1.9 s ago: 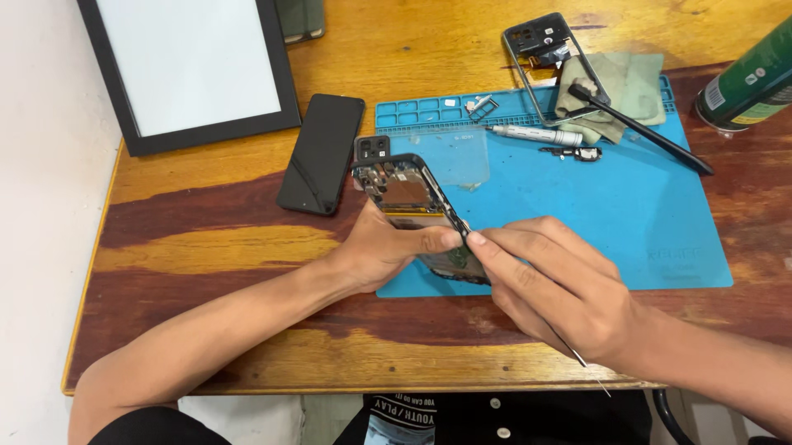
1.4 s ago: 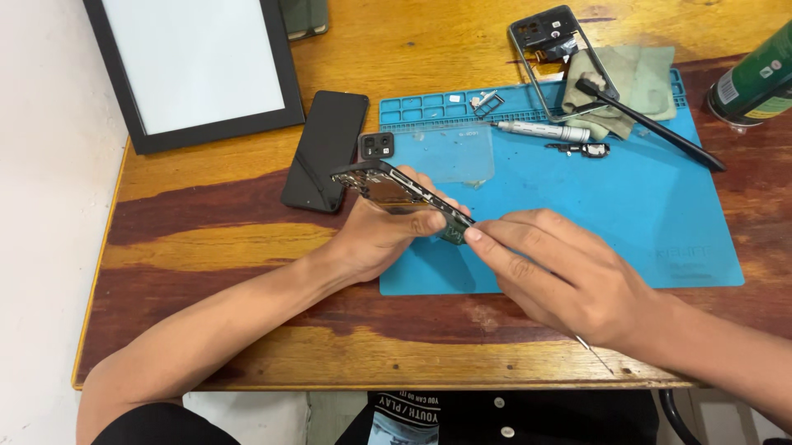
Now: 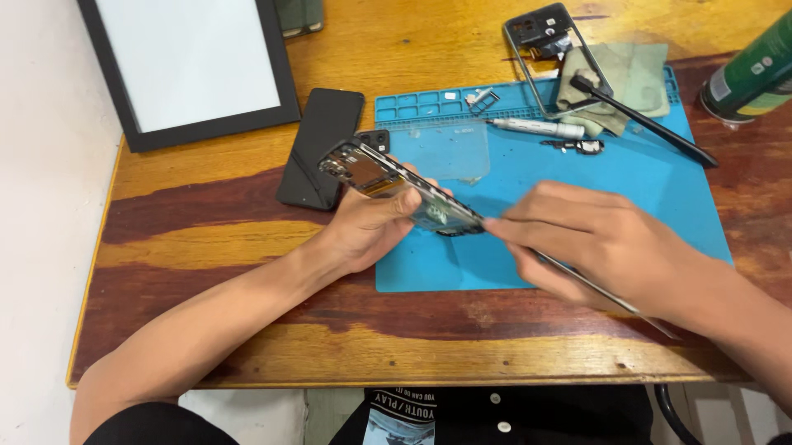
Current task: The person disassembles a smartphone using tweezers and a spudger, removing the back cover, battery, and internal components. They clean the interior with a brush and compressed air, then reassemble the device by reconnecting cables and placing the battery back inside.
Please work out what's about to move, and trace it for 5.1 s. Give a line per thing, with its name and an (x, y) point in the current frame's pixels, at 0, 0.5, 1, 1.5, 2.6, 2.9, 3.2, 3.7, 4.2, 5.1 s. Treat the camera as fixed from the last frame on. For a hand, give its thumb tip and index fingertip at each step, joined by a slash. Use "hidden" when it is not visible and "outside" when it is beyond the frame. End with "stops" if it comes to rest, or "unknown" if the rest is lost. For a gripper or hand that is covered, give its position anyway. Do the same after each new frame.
opened smartphone chassis: (402, 189) (424, 222) (469, 172) (478, 189) (504, 204) (499, 216) stops
thin metal pry tool: (579, 278) (541, 254) (589, 208) (622, 174) (617, 205) (591, 197) (633, 168) (639, 174) (590, 183) (541, 191)
left hand: (413, 196)/(422, 189) (410, 237)/(416, 207) (436, 234)/(422, 130) (439, 271)/(426, 167) (464, 255)/(439, 171) (463, 260)/(439, 188) (465, 270)/(440, 189) (497, 322)/(484, 244) (500, 323)/(495, 247) (505, 334)/(499, 247)
right hand: (522, 253)/(486, 221) (486, 255)/(499, 234) (538, 210)/(558, 191) (551, 218)/(589, 174) (566, 255)/(580, 185) (559, 265)/(569, 199) (574, 172)/(561, 144) (573, 190)/(565, 183) (556, 198)/(550, 187) (511, 203)/(502, 190)

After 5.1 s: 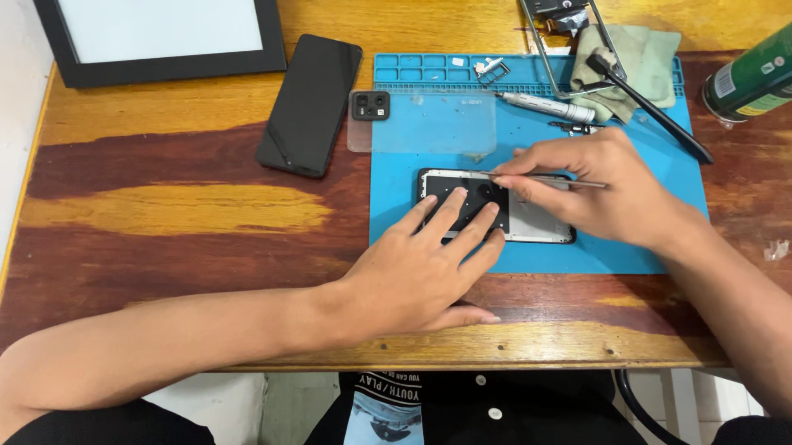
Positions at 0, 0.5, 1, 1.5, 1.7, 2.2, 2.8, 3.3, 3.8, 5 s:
thin metal pry tool: (544, 179) (514, 182) (536, 172) (666, 155) (649, 166) (653, 158) (618, 146) (624, 143) (616, 150) (613, 164)
left hand: (492, 324)/(494, 234) (493, 309)/(496, 235) (493, 308)/(497, 234) (492, 306)/(495, 229) (491, 305)/(497, 234) (484, 259)/(481, 184) (477, 270)/(471, 197) (474, 265)/(472, 196) stops
right hand: (512, 189)/(504, 174) (486, 191)/(479, 175) (507, 191)/(501, 173) (606, 175)/(610, 162) (602, 186)/(607, 176) (597, 161)/(582, 141) (572, 159)/(556, 144) (580, 152)/(558, 145) (577, 161)/(558, 152) (583, 180)/(568, 173)

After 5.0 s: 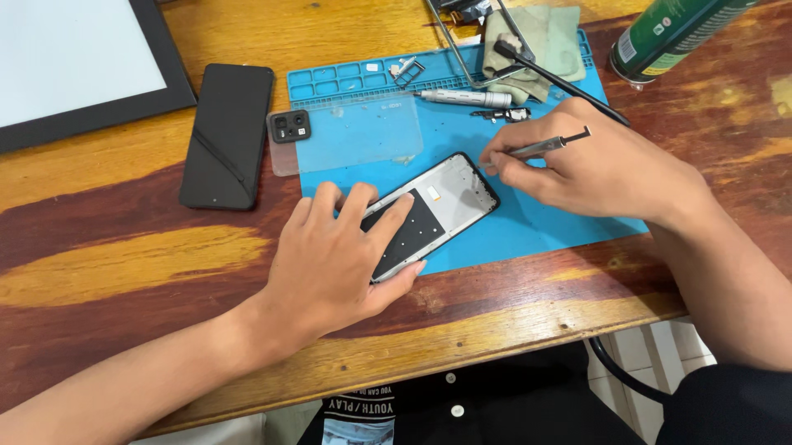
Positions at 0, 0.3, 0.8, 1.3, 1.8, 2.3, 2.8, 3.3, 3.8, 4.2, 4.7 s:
opened smartphone chassis: (423, 215) (423, 216) (421, 216) (420, 215) (416, 209) (352, 116) (341, 111) stops
thin metal pry tool: (535, 150) (541, 152) (538, 153) (542, 151) (545, 106) (547, 71) (479, 132) (461, 163) (415, 201) (402, 217) (390, 207)
black cleaning brush: (562, 84) (562, 84) (562, 84) (562, 84) (562, 84) (559, 91) (476, 140) (464, 172) (415, 211) (398, 227) (388, 219)
left hand: (417, 268)/(404, 200) (415, 269)/(402, 201) (416, 270)/(400, 202) (415, 269)/(399, 201) (398, 260)/(386, 180) (335, 160)/(309, 112) (329, 155)/(309, 111) (332, 167)/(313, 114) (330, 167)/(308, 114) (332, 166)/(309, 114) (327, 158)/(308, 116)
right hand: (509, 169)/(496, 163) (505, 179)/(496, 174) (509, 183)/(497, 175) (511, 188)/(500, 182) (583, 44)/(573, 53) (554, 105)/(569, 71) (488, 150)/(494, 142) (474, 188)/(488, 202) (420, 213)/(445, 208) (410, 227)/(433, 220) (398, 216)/(410, 211)

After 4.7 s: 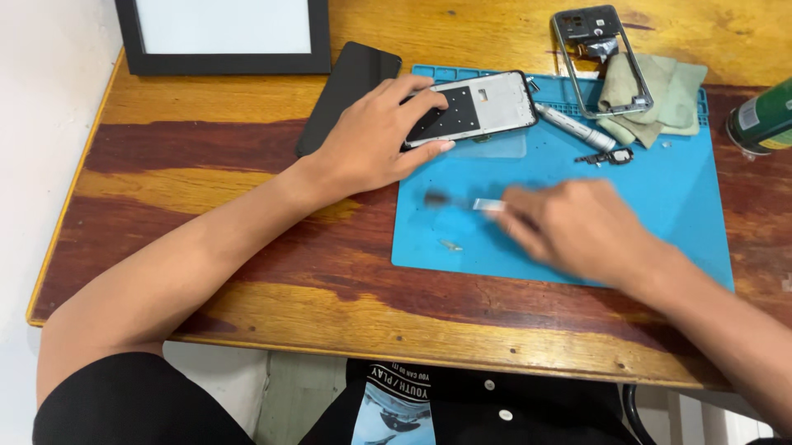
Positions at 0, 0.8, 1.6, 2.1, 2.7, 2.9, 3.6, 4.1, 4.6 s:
opened smartphone chassis: (468, 109) (475, 103) (471, 106) (482, 98) (476, 100) (479, 96) (478, 102) (486, 112) (488, 111)
thin metal pry tool: (493, 205) (556, 187) (588, 200) (675, 194) (665, 244) (645, 294) (694, 249) (630, 239) (574, 265)
black cleaning brush: (501, 211) (565, 193) (597, 207) (684, 202) (672, 253) (650, 302) (704, 261) (640, 250) (582, 270)
left hand: (447, 146)/(439, 106) (450, 139)/(444, 99) (447, 143)/(444, 103) (452, 136)/(451, 94) (448, 135)/(445, 96) (449, 134)/(446, 93) (447, 138)/(446, 96) (453, 156)/(453, 113) (456, 153)/(456, 111)
right hand: (500, 214)/(508, 214) (558, 203)/(565, 193) (589, 209)/(590, 203) (672, 203)/(695, 210) (672, 251)/(684, 263) (645, 304)/(656, 291) (689, 258)/(706, 273) (631, 248)/(653, 260) (567, 273)/(583, 276)

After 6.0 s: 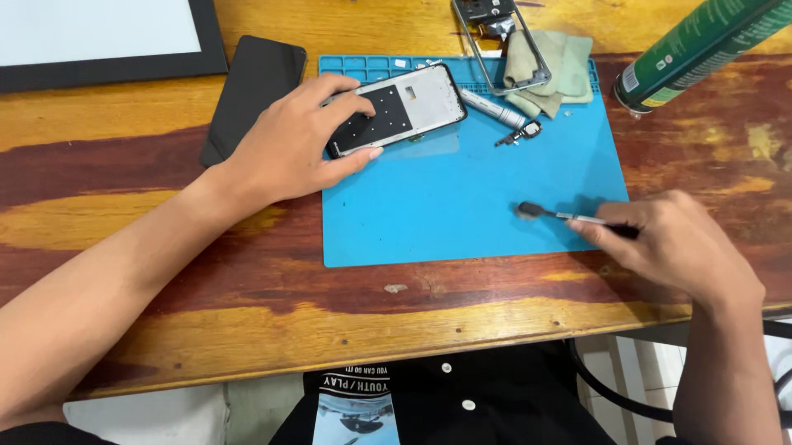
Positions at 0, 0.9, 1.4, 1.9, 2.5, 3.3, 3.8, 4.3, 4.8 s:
thin metal pry tool: (584, 219) (461, 233) (440, 253) (474, 234) (460, 249) (623, 87) (636, 119) (639, 146) (624, 129)
black cleaning brush: (593, 222) (472, 238) (451, 253) (483, 233) (472, 248) (632, 107) (644, 134) (645, 163) (628, 146)
right hand: (592, 235)/(602, 223) (467, 240)/(484, 234) (446, 256)/(459, 242) (475, 247)/(492, 236) (465, 259)/(473, 242) (624, 107)/(620, 105) (639, 133)/(639, 147) (629, 166)/(630, 177) (616, 147)/(624, 163)

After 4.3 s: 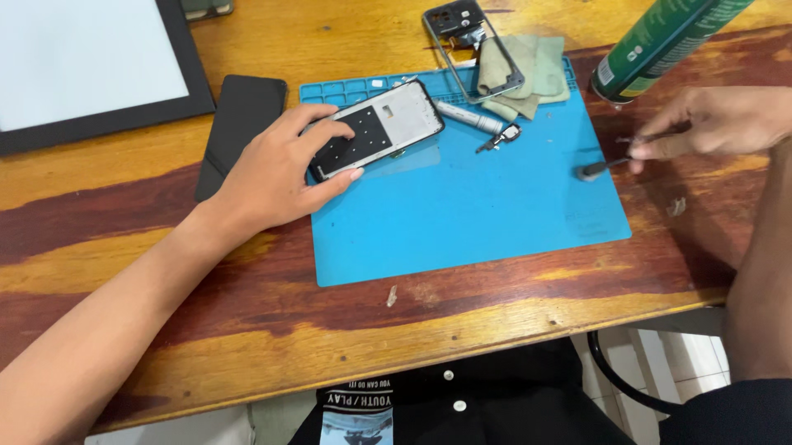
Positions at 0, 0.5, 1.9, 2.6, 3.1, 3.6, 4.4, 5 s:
thin metal pry tool: (634, 140) (615, 125) (608, 177) (624, 112) (619, 155) (611, 161) (635, 108) (636, 114)
black cleaning brush: (641, 156) (622, 141) (615, 188) (627, 139) (627, 179) (626, 188) (634, 144) (638, 146)
right hand: (625, 160)/(628, 171) (609, 143)/(620, 158) (613, 195)/(613, 208) (609, 128)/(633, 149) (608, 183)/(637, 195) (604, 186)/(640, 198) (637, 133)/(650, 137) (639, 135)/(659, 147)

